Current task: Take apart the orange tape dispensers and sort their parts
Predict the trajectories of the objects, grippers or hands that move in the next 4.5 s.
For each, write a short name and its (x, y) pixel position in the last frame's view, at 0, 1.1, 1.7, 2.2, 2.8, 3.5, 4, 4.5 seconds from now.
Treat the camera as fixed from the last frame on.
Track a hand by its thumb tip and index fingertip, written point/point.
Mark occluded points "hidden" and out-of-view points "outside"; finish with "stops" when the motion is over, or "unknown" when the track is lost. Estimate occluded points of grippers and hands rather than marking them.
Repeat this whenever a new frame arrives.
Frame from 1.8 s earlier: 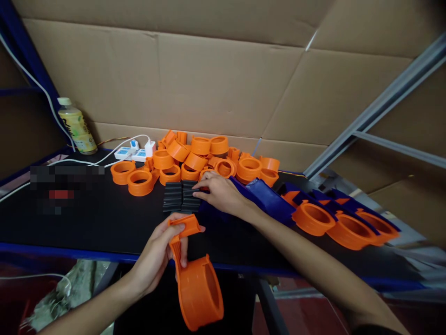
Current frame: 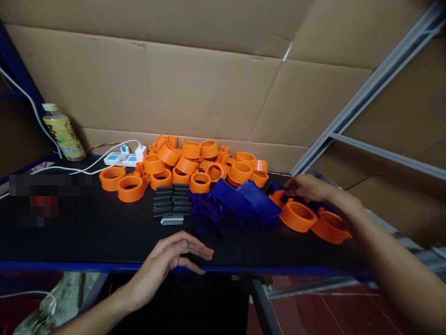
orange tape dispenser body: (295, 213) (188, 293) (183, 291) (188, 290) (192, 300) (176, 296) (182, 296) (177, 299)
long blue plastic cover: (298, 197) hidden (259, 186) (253, 194) (258, 202) stops
small blue side plate: hidden (175, 237) (174, 241) (184, 235) (190, 239) (199, 200) hidden hidden
black roller: hidden hidden hidden hidden (179, 236) (181, 240) (184, 244) (182, 244)
serrated metal blade: hidden hidden hidden hidden (175, 230) (181, 232) (178, 230) (169, 222)
left hand: (187, 240)/(205, 248) (176, 240)/(184, 227) (168, 234)/(186, 220) (174, 226)/(192, 224) (179, 235)/(184, 240) (187, 238)/(193, 239) (191, 247)/(194, 241) (189, 246)/(194, 239)
right hand: (288, 184)/(289, 185) (203, 261)/(184, 242) (266, 178)/(263, 170) (257, 185)/(256, 176) (196, 251)/(191, 230) (209, 198)/(198, 194) (187, 225)/(185, 229) (175, 219)/(175, 221)

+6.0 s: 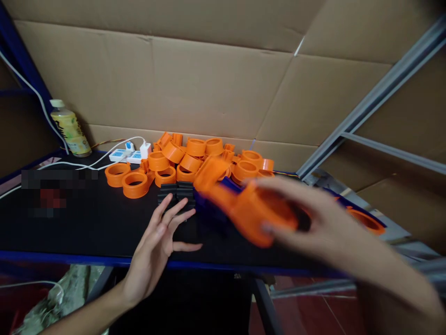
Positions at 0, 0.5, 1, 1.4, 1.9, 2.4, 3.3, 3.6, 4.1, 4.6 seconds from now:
orange tape dispenser body: (251, 207) (292, 176) (280, 179) stops
orange tape dispenser body: (332, 224) (332, 224) (334, 223) (336, 210) (208, 281) (196, 284) (180, 284) (184, 281) (201, 282) (203, 294)
long blue plastic cover: (327, 205) (327, 205) (329, 204) (324, 183) hidden hidden (258, 188) (253, 191) (259, 198) (259, 198)
small blue side plate: hidden hidden hidden hidden (189, 233) (191, 225) (177, 222) (181, 223) (194, 220) (197, 229)
left hand: (163, 218)/(173, 197) (183, 224)/(197, 227) (185, 226)/(198, 232) (191, 235)/(206, 236) (193, 242)/(192, 222) (190, 230)/(190, 216) (177, 225)/(196, 219) (168, 215)/(192, 210) (183, 219)/(196, 225) (187, 228)/(194, 233)
right hand: (259, 214)/(250, 180) (282, 169)/(286, 166) (309, 197)/(302, 187) (315, 175)/(305, 160) (216, 248)/(201, 229) (220, 245)/(207, 229) (269, 181)/(266, 174) (261, 183)/(260, 176) (238, 209)/(232, 193) (204, 235)/(196, 217)

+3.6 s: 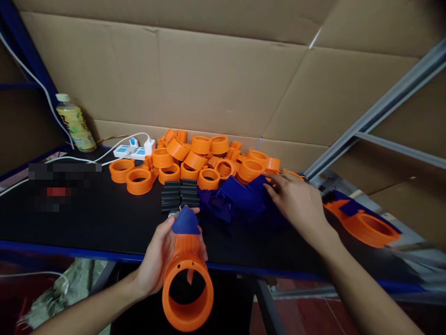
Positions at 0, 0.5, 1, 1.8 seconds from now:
orange tape dispenser body: (187, 281) (205, 283) (208, 296) (196, 301)
long blue plastic cover: (261, 192) (269, 199) stops
small blue side plate: (185, 221) (198, 219) (202, 228) (208, 199)
left hand: (173, 213)/(197, 209) (187, 218)/(200, 224) (192, 227)/(199, 233) (202, 238)/(204, 234)
right hand: (268, 183)/(267, 176) (245, 210)/(239, 192) (209, 235)/(201, 217) (223, 209)/(206, 202)

